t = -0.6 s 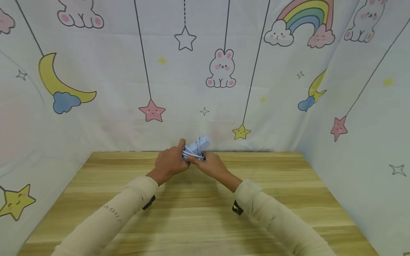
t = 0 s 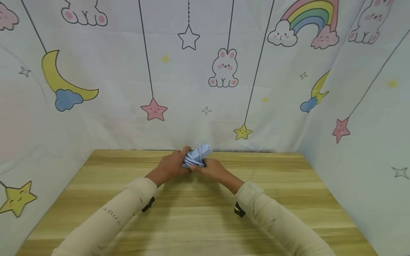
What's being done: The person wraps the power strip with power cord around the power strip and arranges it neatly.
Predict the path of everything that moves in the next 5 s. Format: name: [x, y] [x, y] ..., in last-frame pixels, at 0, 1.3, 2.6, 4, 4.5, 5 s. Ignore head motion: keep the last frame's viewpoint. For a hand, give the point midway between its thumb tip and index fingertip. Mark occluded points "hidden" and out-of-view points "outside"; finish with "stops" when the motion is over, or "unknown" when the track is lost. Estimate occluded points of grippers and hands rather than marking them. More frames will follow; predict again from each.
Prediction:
left hand: [188, 159] [191, 156] [195, 162] [197, 161] [195, 156] [197, 157]

